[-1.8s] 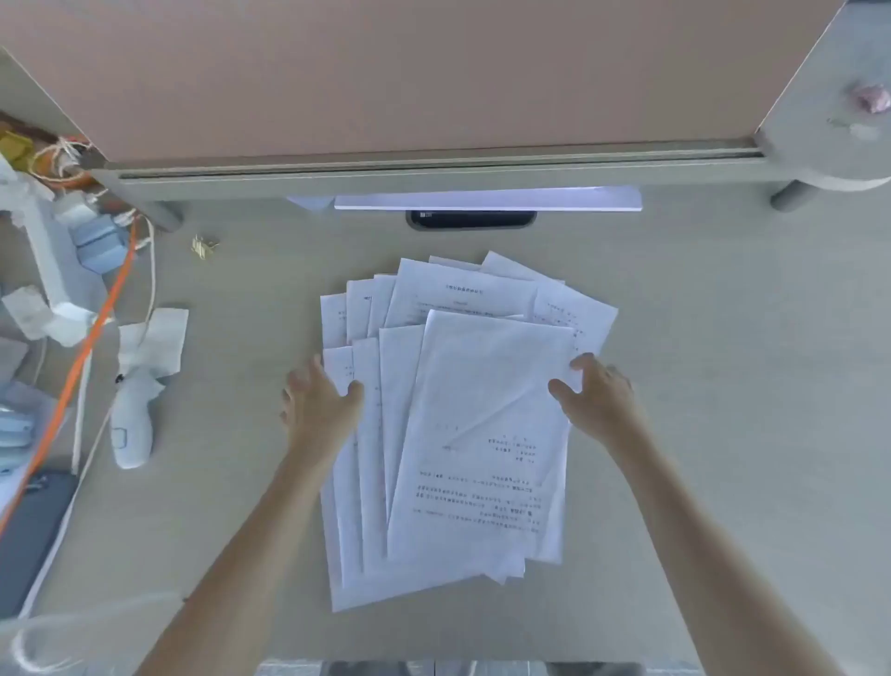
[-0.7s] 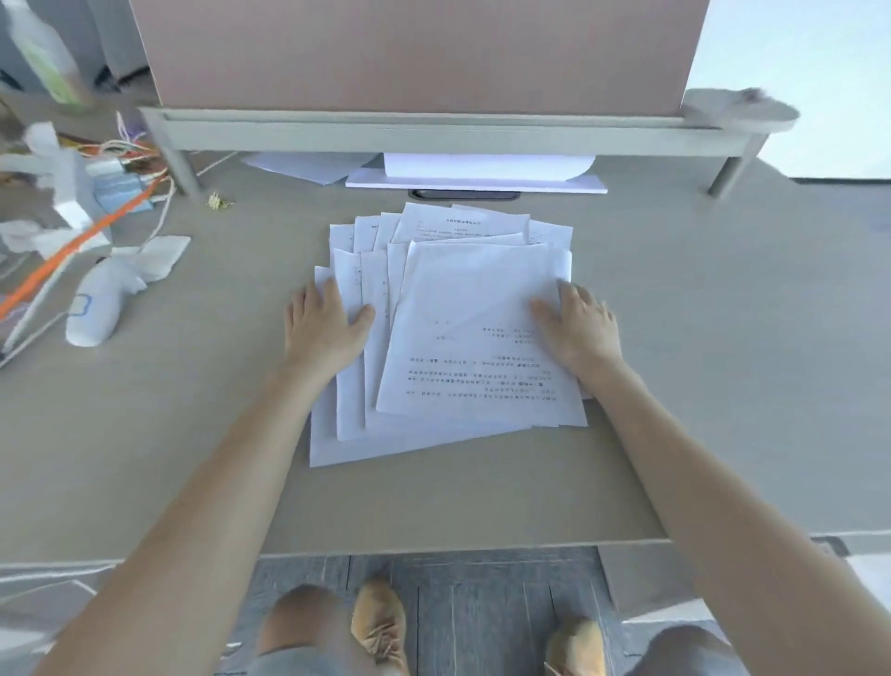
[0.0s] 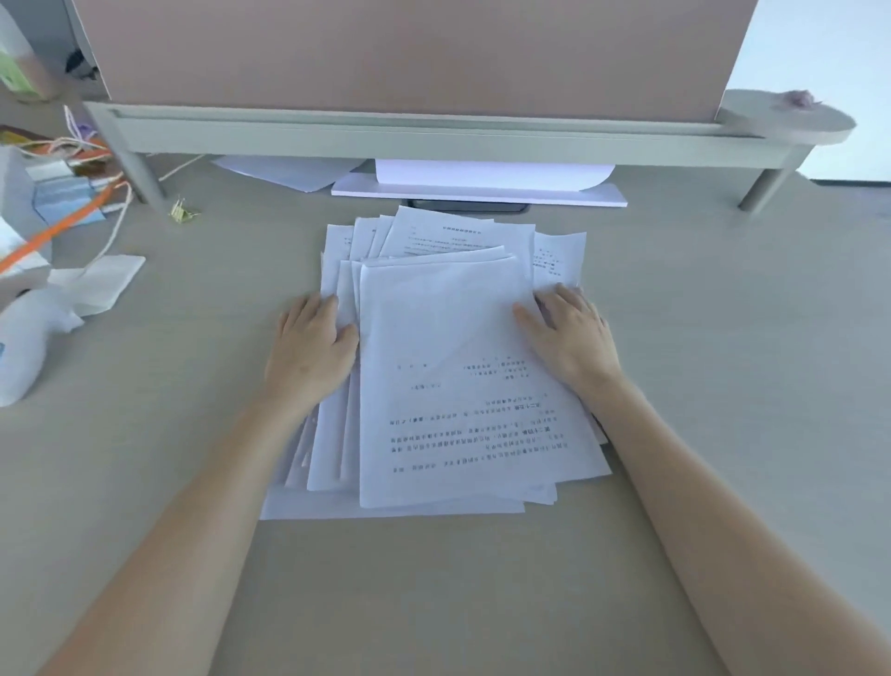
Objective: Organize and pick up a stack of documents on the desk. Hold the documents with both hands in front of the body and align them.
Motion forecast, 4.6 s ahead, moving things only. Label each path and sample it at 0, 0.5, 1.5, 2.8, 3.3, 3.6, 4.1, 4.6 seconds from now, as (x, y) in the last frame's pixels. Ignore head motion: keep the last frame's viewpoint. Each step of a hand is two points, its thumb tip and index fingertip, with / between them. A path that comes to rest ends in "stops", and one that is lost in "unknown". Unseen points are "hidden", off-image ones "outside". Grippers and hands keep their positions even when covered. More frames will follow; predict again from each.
stack of white printed documents: (445, 365) (438, 377) (438, 371) (459, 129) (502, 60) (509, 104) (499, 179) (490, 184)
left hand: (339, 327)/(331, 338) (382, 315)/(358, 323) (371, 317)/(343, 306) (348, 154)/(352, 82) (379, 55)/(394, 33) (401, 90)/(416, 68) (400, 87)/(413, 69) (449, 166)/(434, 152)
right hand: (521, 304)/(537, 325) (503, 308)/(514, 315) (473, 337)/(515, 275) (569, 199)/(552, 157) (599, 127)/(607, 40) (592, 145)/(598, 83) (604, 135)/(613, 70) (573, 156)/(581, 115)

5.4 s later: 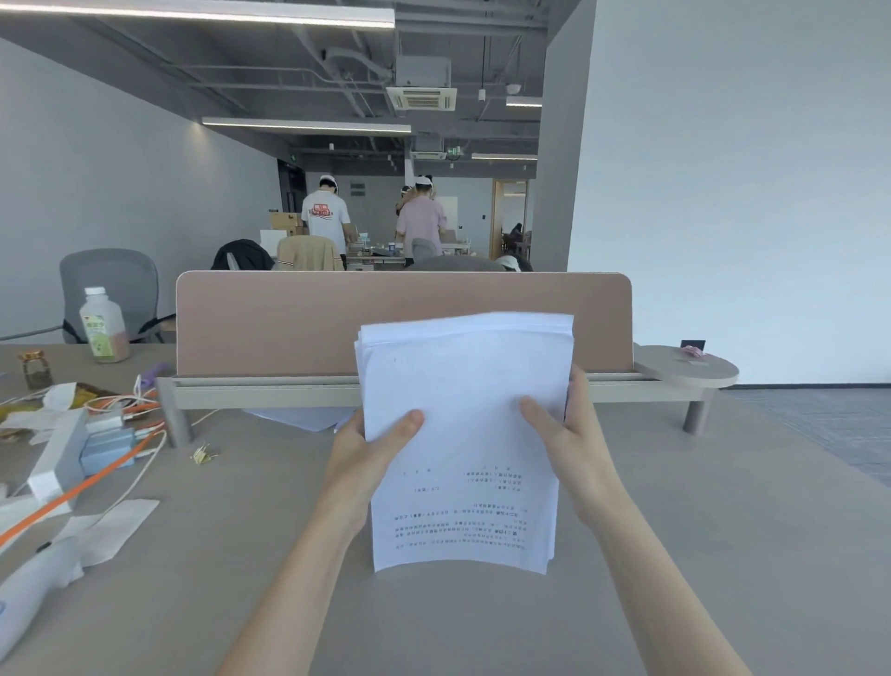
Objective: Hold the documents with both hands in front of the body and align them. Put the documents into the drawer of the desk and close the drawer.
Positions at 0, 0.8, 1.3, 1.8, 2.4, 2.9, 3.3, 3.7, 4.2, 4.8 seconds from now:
stack of white printed documents: (465, 439) (461, 450) (453, 440) (455, 444) (491, 490) (644, 674) outside outside outside outside
left hand: (420, 415)/(413, 407) (426, 430)/(418, 414) (423, 446)/(423, 446) (426, 448)/(425, 458) (458, 482)/(461, 487) outside outside unknown
right hand: (521, 398)/(539, 356) (533, 394)/(527, 387) (519, 418)/(506, 407) (508, 454)/(508, 462) (562, 490)/(566, 502) outside outside unknown

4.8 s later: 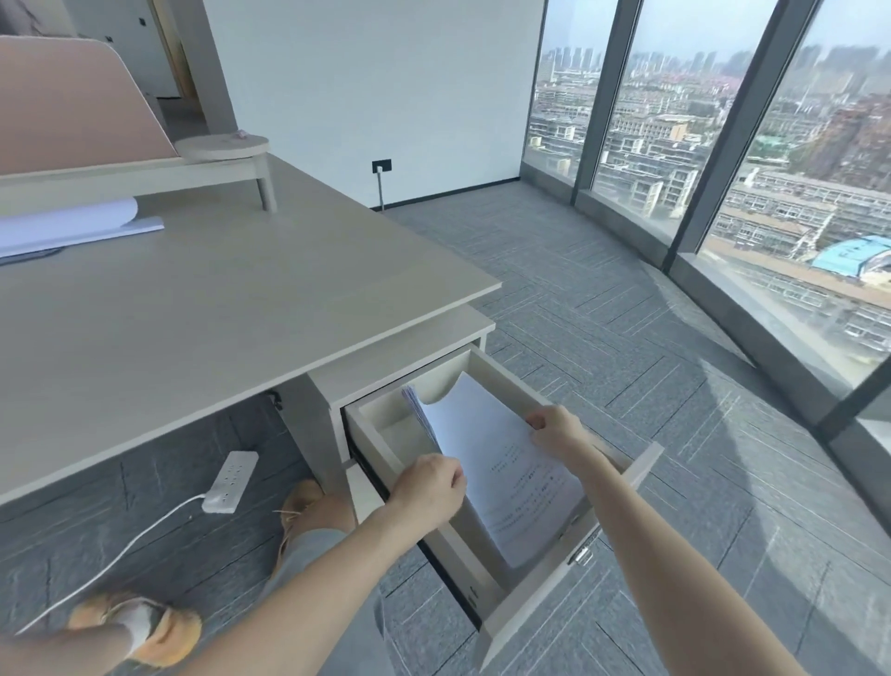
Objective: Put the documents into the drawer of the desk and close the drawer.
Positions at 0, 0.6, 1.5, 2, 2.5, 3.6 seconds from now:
stack of white printed documents: (498, 467) (480, 480) (460, 457) (460, 457) (460, 457) hidden
beige desk drawer: (494, 495) (494, 495) (483, 482) (463, 464) (436, 435) (406, 417)
left hand: (458, 472)/(454, 483) (433, 411)/(420, 412) (376, 370)/(395, 306) (383, 366)/(400, 303) (382, 362)/(400, 301) (386, 357)/(400, 300)
right hand: (541, 438)/(524, 436) (534, 452)/(540, 420) (558, 547)/(623, 469) (520, 506)/(583, 429) (464, 457)/(529, 398) (396, 400)/(451, 358)

